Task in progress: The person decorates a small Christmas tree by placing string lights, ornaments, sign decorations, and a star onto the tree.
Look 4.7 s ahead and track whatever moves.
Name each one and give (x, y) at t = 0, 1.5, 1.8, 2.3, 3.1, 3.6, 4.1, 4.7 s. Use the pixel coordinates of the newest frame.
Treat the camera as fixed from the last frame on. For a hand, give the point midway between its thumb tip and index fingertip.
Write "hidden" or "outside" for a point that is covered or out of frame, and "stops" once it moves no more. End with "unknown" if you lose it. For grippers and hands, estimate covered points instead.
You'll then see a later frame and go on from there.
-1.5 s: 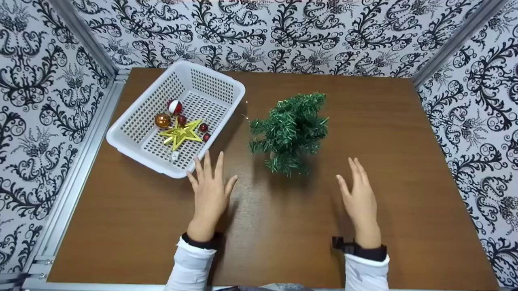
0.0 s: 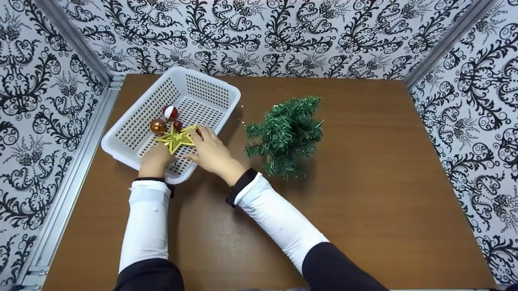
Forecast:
thin wire string lights with white battery box: hidden (198, 144) (195, 144) (217, 146) (269, 189) (276, 202) (281, 210) (288, 201)
left hand: (171, 155) (196, 137) (198, 137) (206, 149) (264, 204) (258, 203) (239, 195) (242, 196)
right hand: (189, 144) (193, 143) (197, 143) (207, 139) (263, 193) (304, 195) (320, 196) (298, 202)

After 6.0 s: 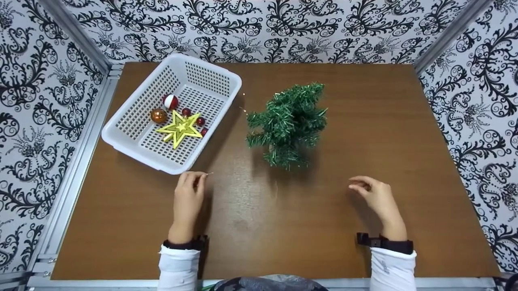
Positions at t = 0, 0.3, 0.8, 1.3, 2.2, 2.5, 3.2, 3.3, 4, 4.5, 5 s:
thin wire string lights with white battery box: (275, 182) (267, 177) (290, 176) (266, 180) (269, 166) (269, 170) (298, 170) (310, 180) (284, 181) (294, 181) (309, 152)
left hand: (205, 177) (213, 177) (215, 169) (186, 170) (159, 176) (138, 181) (206, 175) (215, 176) (230, 177) (226, 173) (237, 160)
right hand: (350, 186) (307, 201) (282, 212) (324, 201) (381, 173) (403, 175) (374, 169) (371, 168) (311, 191) (322, 189) (366, 156)

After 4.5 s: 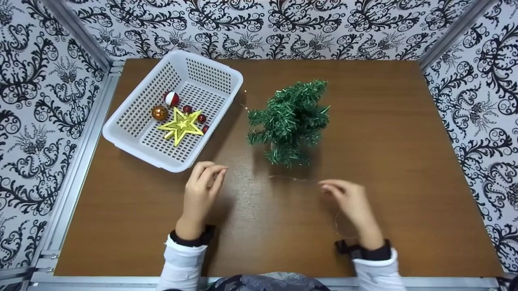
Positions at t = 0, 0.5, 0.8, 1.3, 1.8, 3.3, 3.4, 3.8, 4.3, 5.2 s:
thin wire string lights with white battery box: (295, 179) (311, 150) (320, 145) (328, 125) (325, 110) (331, 108) (329, 108) (329, 107) (329, 111) (328, 123)
left hand: (227, 171) (238, 158) (246, 160) (245, 139) (258, 110) unknown
right hand: (324, 187) (368, 154) (372, 139) (370, 117) (358, 89) (349, 91) (349, 92) (347, 92) (350, 98) (366, 108)

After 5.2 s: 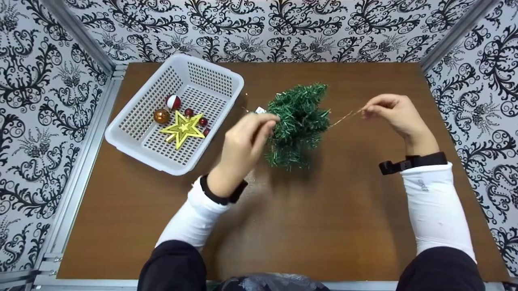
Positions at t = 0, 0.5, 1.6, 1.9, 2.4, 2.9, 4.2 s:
thin wire string lights with white battery box: (328, 126) (323, 124) (288, 121) (285, 116) (282, 115) (272, 123) (273, 151)
left hand: (276, 122) (263, 81) (228, 95) (223, 96) (219, 98) (220, 134) (276, 183)
right hand: (366, 110) (359, 89) (330, 118) (324, 109) (327, 111) (327, 116) (276, 170)

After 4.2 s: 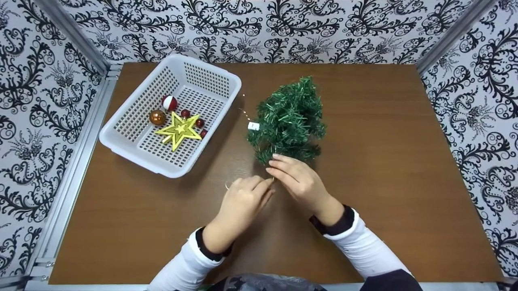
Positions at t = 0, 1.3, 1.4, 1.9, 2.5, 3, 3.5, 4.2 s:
thin wire string lights with white battery box: (271, 154) (275, 168) (275, 167) (275, 156) (285, 132) (299, 123) (305, 114) (283, 118)
left hand: (275, 185) (243, 172) (239, 169) (227, 157) (264, 104) (299, 71) (293, 52) (255, 79)
right hand: (275, 173) (298, 164) (300, 164) (317, 156) (327, 150) (339, 135) (328, 120) (319, 129)

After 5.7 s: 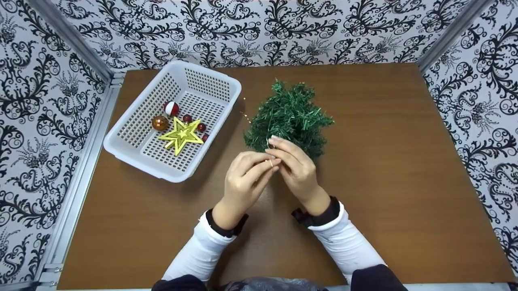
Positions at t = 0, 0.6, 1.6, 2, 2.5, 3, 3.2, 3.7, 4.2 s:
thin wire string lights with white battery box: (272, 145) (274, 139) (289, 137) (290, 133) (291, 133) (288, 134) stops
left hand: (277, 165) (273, 138) (292, 105) (297, 91) (290, 91) (279, 108) (279, 112) (279, 112) (274, 115)
right hand: (272, 156) (280, 152) (309, 133) (313, 121) (311, 122) (305, 125) stops

